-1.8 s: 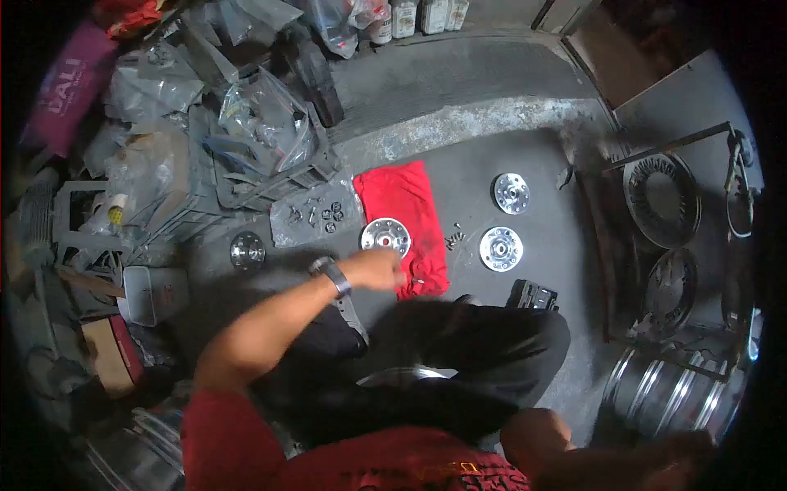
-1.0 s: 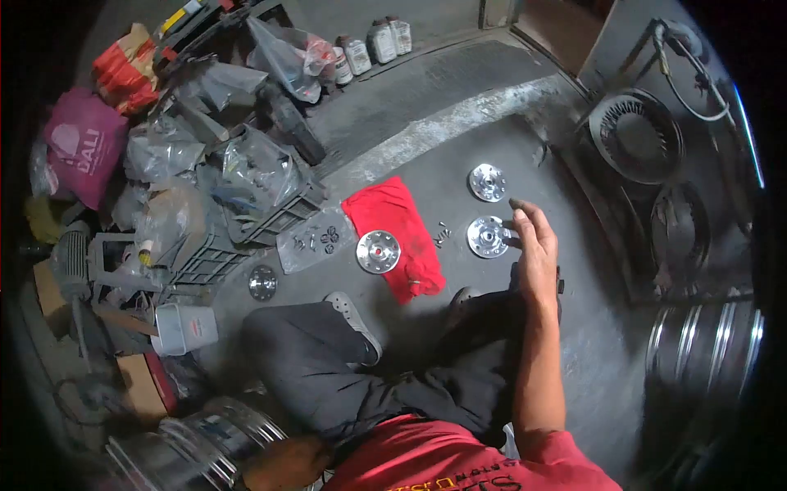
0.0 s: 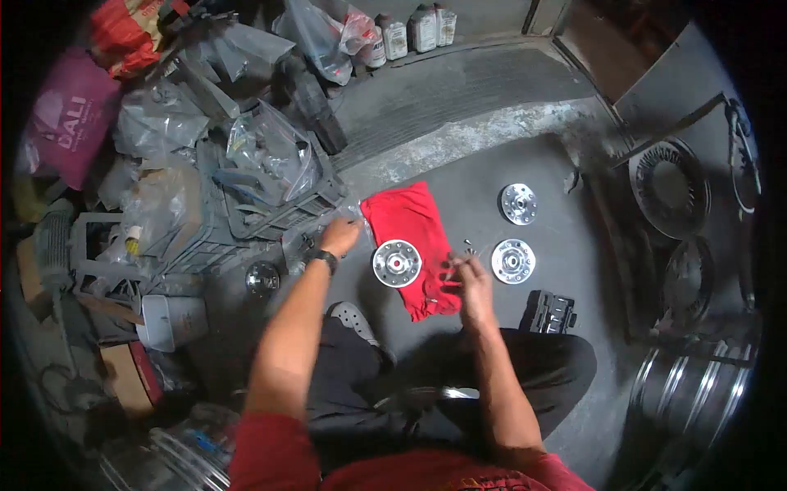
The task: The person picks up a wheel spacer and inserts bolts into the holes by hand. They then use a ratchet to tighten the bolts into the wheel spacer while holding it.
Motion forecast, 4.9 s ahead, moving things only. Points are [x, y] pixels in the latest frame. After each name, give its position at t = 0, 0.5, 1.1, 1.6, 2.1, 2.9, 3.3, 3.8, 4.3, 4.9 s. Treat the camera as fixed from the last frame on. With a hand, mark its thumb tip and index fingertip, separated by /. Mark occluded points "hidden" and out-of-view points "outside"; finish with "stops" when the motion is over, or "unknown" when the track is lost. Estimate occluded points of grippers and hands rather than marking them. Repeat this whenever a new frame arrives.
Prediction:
silver wheel spacer with bolts: [397, 263] [399, 267] [398, 251] [383, 269] [378, 264] [333, 231] [361, 246] [397, 252] [407, 253] [418, 255]
small hex bit socket: [432, 301] hidden hidden hidden hidden [467, 184] [454, 235] [429, 281] stops
left hand: [360, 216]/[356, 226] [376, 254]/[375, 262] [358, 241]/[369, 236] [344, 257]/[370, 233] [333, 251]/[376, 225] [243, 215]/[327, 161] [278, 220]/[358, 178] [331, 228]/[403, 204] [353, 227]/[406, 200] [369, 229]/[417, 214]
right hand: [458, 258]/[450, 254] [424, 262]/[423, 256] [434, 246]/[426, 240] [455, 236]/[446, 229] [429, 295]/[433, 289] [464, 185]/[464, 182] [445, 254]/[452, 223] [429, 298]/[431, 279] [431, 299]/[431, 280] [435, 282]/[440, 275]

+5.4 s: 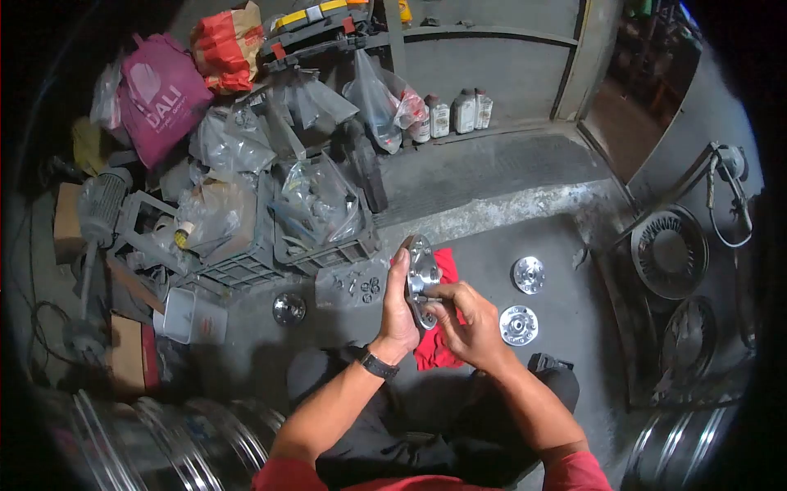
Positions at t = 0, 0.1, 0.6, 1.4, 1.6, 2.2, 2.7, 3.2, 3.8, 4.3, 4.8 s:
small hex bit socket: [429, 300] [430, 301] [430, 299] [432, 303] [428, 302] [429, 301] [430, 303] [450, 280] [439, 295] [430, 301] [430, 302]
left hand: [391, 250]/[429, 257] [392, 252]/[429, 258] [392, 252]/[430, 258] [391, 254]/[427, 250] [395, 256]/[428, 248] [395, 254]/[424, 244] [397, 258]/[415, 238] [361, 244]/[418, 234] [387, 243]/[435, 240] [399, 247]/[430, 234] [406, 253]/[426, 233]
right hand: [428, 303]/[433, 292] [429, 303]/[433, 292] [428, 300]/[436, 292] [428, 301]/[431, 295] [431, 301]/[436, 296] [426, 306]/[432, 291] [423, 307]/[432, 293] [453, 286]/[454, 270] [438, 301]/[439, 285] [431, 306]/[433, 291] [430, 305]/[434, 289]

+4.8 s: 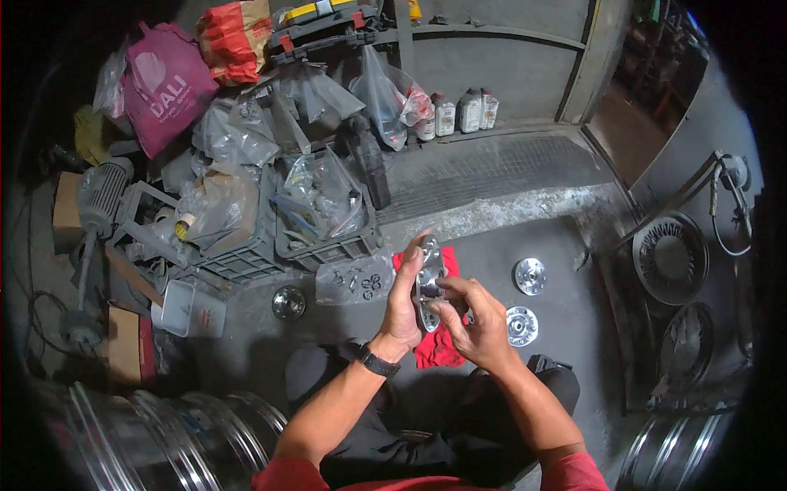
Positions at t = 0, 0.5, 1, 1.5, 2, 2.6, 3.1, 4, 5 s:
small hex bit socket: [437, 300] [437, 293] [437, 296] [437, 298] [439, 302] [437, 301] [461, 283] [444, 299] [443, 298]
left hand: [413, 250]/[433, 230] [407, 250]/[425, 234] [412, 253]/[428, 235] [405, 250]/[425, 233] [411, 251]/[425, 231] [411, 253]/[424, 229] [391, 245]/[432, 237] [397, 244]/[445, 250] [401, 251]/[438, 249]
right hand: [435, 302]/[441, 287] [435, 301]/[442, 288] [434, 299]/[440, 284] [432, 303]/[439, 287] [436, 302]/[438, 292] [434, 303]/[444, 291] [464, 286]/[468, 279] [443, 303]/[445, 287] [442, 297]/[445, 287]

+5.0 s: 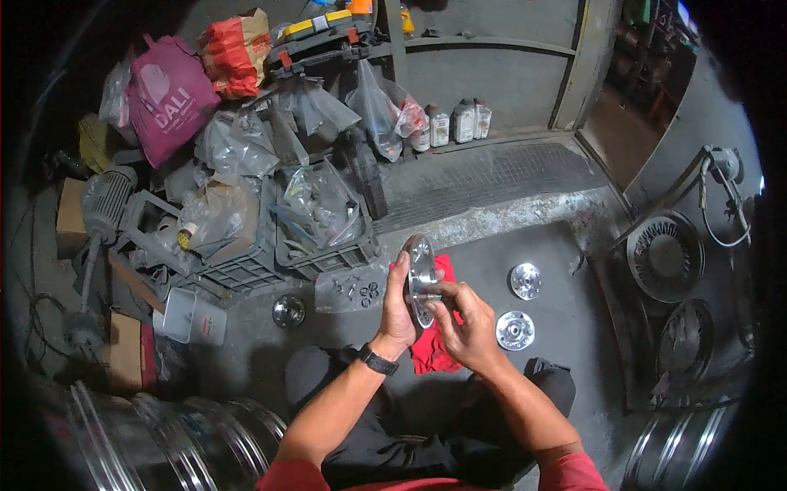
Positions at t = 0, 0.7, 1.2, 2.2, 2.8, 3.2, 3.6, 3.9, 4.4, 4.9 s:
small hex bit socket: [433, 297] [433, 298] [434, 297] [437, 297] [435, 299] [432, 301] [446, 290] [457, 281] [456, 287] [436, 296]
left hand: [393, 254]/[429, 252] [396, 255]/[428, 252] [399, 259]/[415, 240] [400, 259]/[420, 241] [400, 261]/[420, 245] [402, 261]/[423, 245] [405, 271]/[407, 242] [383, 256]/[427, 250] [383, 250]/[431, 242] [394, 250]/[438, 253]
right hand: [432, 297]/[435, 287] [431, 297]/[434, 288] [434, 293]/[434, 292] [434, 296]/[437, 292] [434, 297]/[436, 290] [433, 298]/[436, 292] [436, 297]/[437, 301] [466, 277]/[464, 272] [457, 288]/[458, 274] [438, 303]/[439, 286]

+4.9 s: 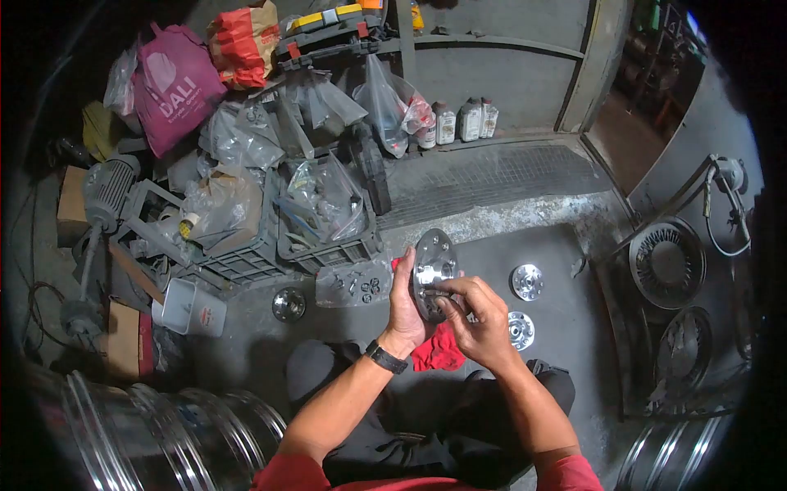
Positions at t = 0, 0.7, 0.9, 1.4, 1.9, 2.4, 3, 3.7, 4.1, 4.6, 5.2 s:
small hex bit socket: [440, 293] [440, 294] [442, 296] [439, 293] [439, 295] [437, 296] [438, 294] [437, 296] [475, 275] [448, 292] [437, 296]
left hand: [399, 246]/[443, 250] [403, 251]/[437, 249] [404, 251]/[435, 247] [405, 252]/[432, 244] [404, 252]/[432, 243] [407, 253]/[425, 235] [411, 254]/[427, 236] [403, 256]/[434, 250] [376, 242]/[422, 230] [385, 239]/[435, 238] [399, 244]/[436, 249]
right hand: [442, 300]/[443, 283] [439, 296]/[445, 285] [438, 300]/[445, 287] [439, 299]/[446, 288] [438, 297]/[443, 287] [437, 295]/[443, 290] [438, 297]/[443, 288] [436, 299]/[441, 290] [475, 281]/[480, 269] [446, 296]/[449, 281] [440, 302]/[440, 287]

